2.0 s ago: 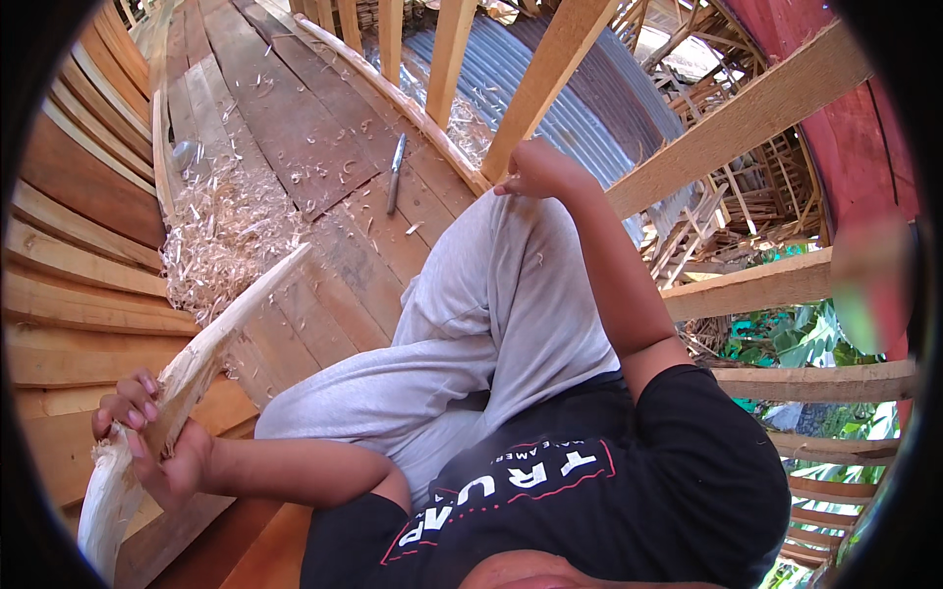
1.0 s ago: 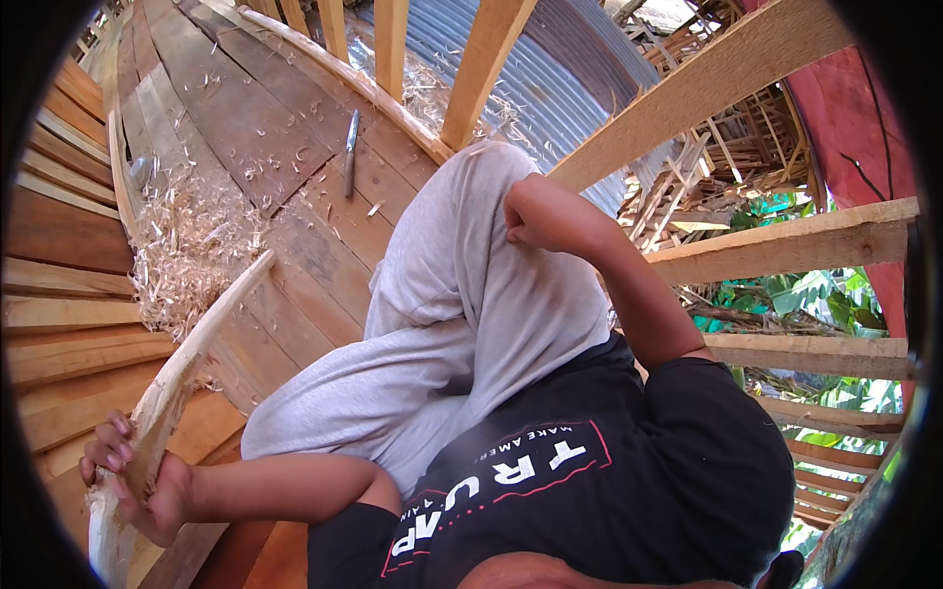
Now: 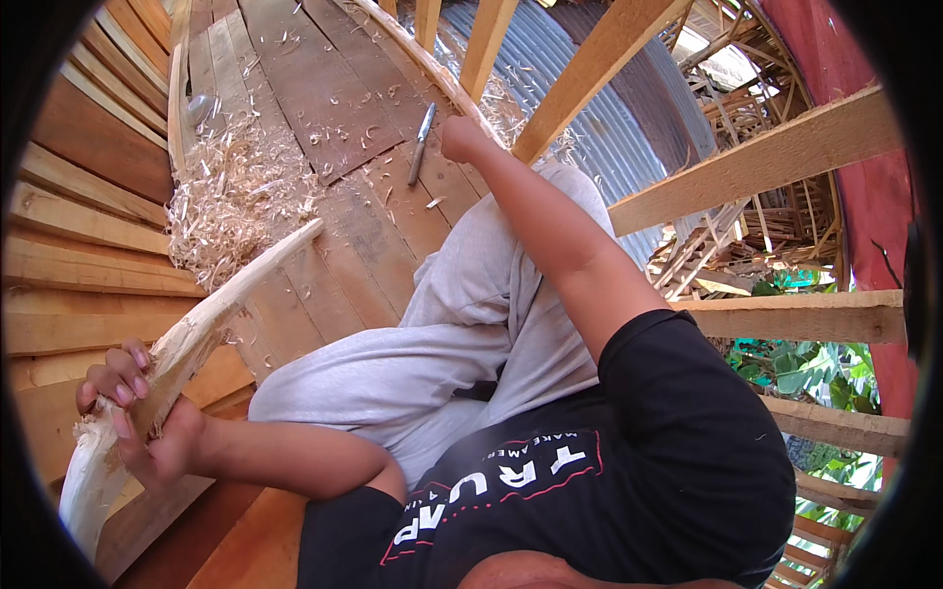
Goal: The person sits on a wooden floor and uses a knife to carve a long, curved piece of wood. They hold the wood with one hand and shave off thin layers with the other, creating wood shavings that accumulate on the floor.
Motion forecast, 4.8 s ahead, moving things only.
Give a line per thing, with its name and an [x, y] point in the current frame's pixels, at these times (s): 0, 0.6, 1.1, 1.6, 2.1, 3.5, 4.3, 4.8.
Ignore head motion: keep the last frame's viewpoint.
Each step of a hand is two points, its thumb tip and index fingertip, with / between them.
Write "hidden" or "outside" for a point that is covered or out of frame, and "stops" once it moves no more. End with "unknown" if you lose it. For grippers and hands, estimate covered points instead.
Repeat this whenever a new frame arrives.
long curved wooden stick: [159, 371] [151, 386] [142, 398] [135, 404] [130, 365] [148, 470] [139, 394] [121, 199]
carving knife: [421, 143] [421, 143] [421, 143] [421, 143] [421, 143] [406, 148] [373, 123] [331, 173]
left hand: [127, 427]/[94, 386] [126, 432]/[94, 396] [125, 433]/[90, 390] [128, 433]/[90, 388] [128, 393]/[93, 355] [146, 544]/[118, 530] [148, 362]/[105, 330] [123, 143]/[117, 136]
right hand: [451, 153]/[449, 151] [428, 185]/[432, 177] [435, 183]/[434, 181] [294, 128]/[297, 126] [335, 152]/[351, 137] [402, 166]/[423, 162] [377, 144]/[382, 146] [339, 189]/[343, 191]

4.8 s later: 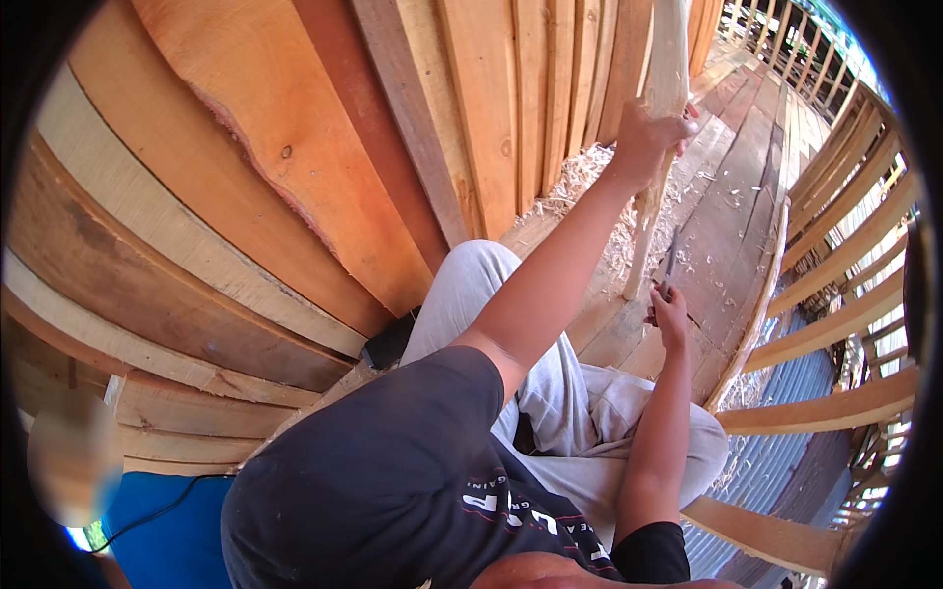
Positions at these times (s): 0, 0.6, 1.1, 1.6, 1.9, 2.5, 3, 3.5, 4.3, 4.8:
long curved wooden stick: [662, 130] [669, 132] [683, 152] [674, 182] [664, 171] [644, 136] [658, 123] [660, 142] [705, 161] [698, 151]
carving knife: [667, 274] [651, 280] [650, 298] [634, 289] [640, 298] [644, 289] [649, 286] [663, 275] [687, 253] [687, 248]
left hand: [692, 127]/[690, 118] [694, 145]/[688, 123] [706, 181]/[700, 157] [704, 210]/[703, 188] [691, 192]/[695, 171] [661, 124]/[678, 118] [673, 128]/[678, 119] [657, 124]/[687, 119] [727, 153]/[734, 137] [721, 145]/[723, 129]
right hand: [656, 285]/[654, 288] [655, 271]/[656, 279] [661, 282]/[657, 286] [648, 287]/[650, 283] [641, 299]/[647, 293] [640, 290]/[629, 296] [638, 288]/[637, 291] [632, 289]/[630, 291] [654, 262]/[639, 270] [652, 268]/[636, 275]

